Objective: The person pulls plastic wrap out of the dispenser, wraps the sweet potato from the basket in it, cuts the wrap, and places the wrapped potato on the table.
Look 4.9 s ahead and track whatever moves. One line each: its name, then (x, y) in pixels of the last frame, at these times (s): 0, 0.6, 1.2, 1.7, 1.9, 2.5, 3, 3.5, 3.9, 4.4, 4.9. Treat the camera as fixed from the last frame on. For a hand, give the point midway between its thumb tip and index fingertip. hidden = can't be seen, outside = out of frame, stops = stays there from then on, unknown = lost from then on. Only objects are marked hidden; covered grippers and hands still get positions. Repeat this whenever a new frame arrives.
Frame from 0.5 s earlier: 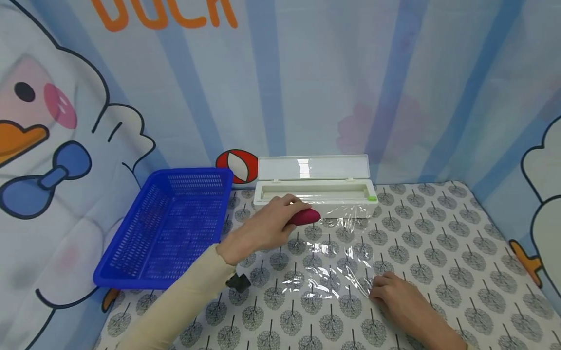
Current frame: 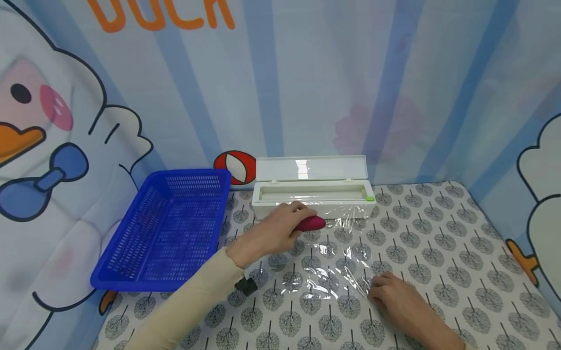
purple sweet potato: (307, 224) (314, 233) (316, 243) (317, 248) (317, 250) (318, 252) (316, 251) (313, 248) stops
left hand: (306, 219) (313, 228) (316, 237) (317, 241) (317, 243) (318, 244) (316, 243) (304, 240) (292, 245) (282, 264) (272, 289)

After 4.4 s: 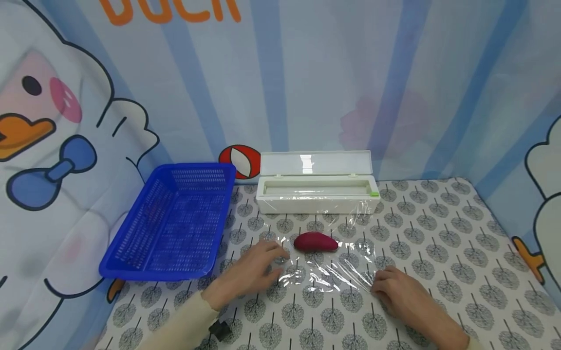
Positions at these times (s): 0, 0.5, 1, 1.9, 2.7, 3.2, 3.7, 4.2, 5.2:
clear plastic wrap sheet: (323, 257) (323, 257) (323, 257) (317, 254) (319, 246) (318, 235) (317, 230) stops
left hand: (286, 258) (275, 282) (268, 284) (266, 275) (266, 256) (266, 244) (268, 233) (269, 224) (268, 219)
right hand: (365, 285) (365, 285) (364, 284) (366, 281) (371, 261) (370, 249) (370, 236) (367, 226) (362, 222)

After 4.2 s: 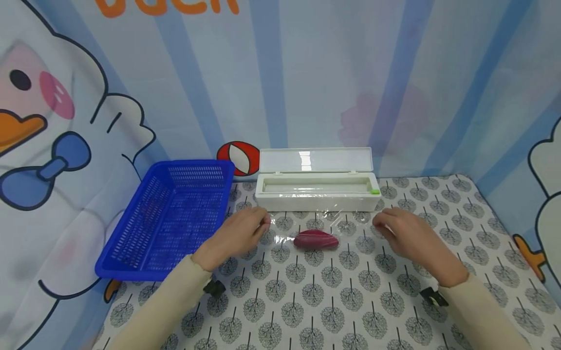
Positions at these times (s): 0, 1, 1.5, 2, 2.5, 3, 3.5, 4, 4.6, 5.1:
left hand: (268, 222) (267, 217) (268, 220) (269, 221) (269, 223) (267, 223) (262, 225) (266, 214) (279, 216) (291, 215)
right hand: (367, 224) (363, 220) (362, 220) (359, 222) (358, 225) (362, 226) (365, 223) (371, 211) (366, 193) (362, 190)

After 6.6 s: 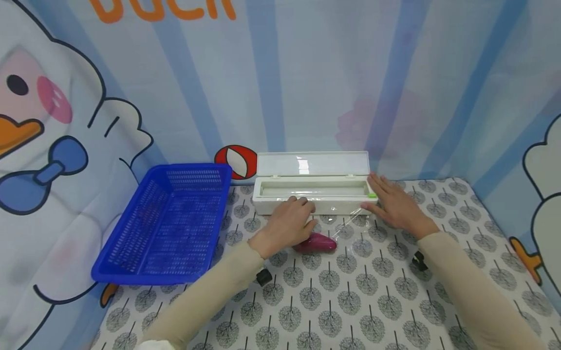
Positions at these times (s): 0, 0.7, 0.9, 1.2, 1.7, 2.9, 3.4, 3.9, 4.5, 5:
green slide cutter: (372, 194) (372, 194) (372, 194) (372, 194) hidden hidden (363, 195) (357, 196) (352, 196) (349, 196)
left hand: (311, 212) (342, 196) (351, 195) (361, 194) (366, 195) (359, 196) (355, 194) (349, 195) (344, 195) (342, 195)

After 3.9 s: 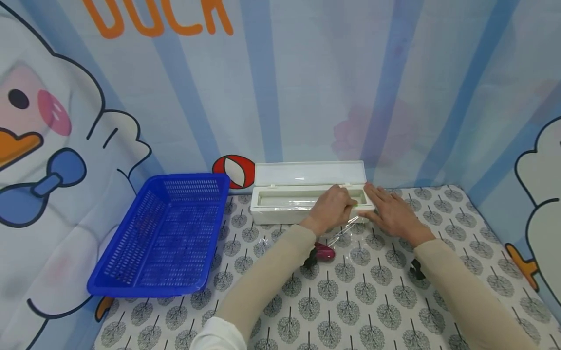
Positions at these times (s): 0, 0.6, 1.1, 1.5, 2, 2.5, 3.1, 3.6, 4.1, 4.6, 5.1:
green slide cutter: (354, 203) (349, 203) (346, 204) (341, 204) (332, 203) (327, 203) (310, 204) (304, 204) (291, 205) (285, 204) (279, 205)
left hand: (346, 202) (341, 203) (339, 203) (335, 202) (325, 203) (320, 202) (306, 202) (300, 203) (289, 203) (283, 203) (279, 204)

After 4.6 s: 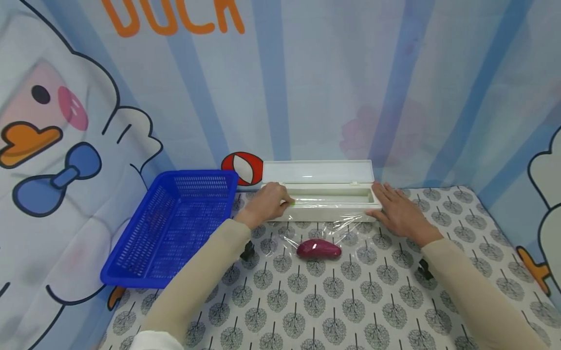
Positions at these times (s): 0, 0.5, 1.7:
green slide cutter: (292, 202) (286, 202) (263, 202)
left hand: (290, 201) (286, 202) (263, 199)

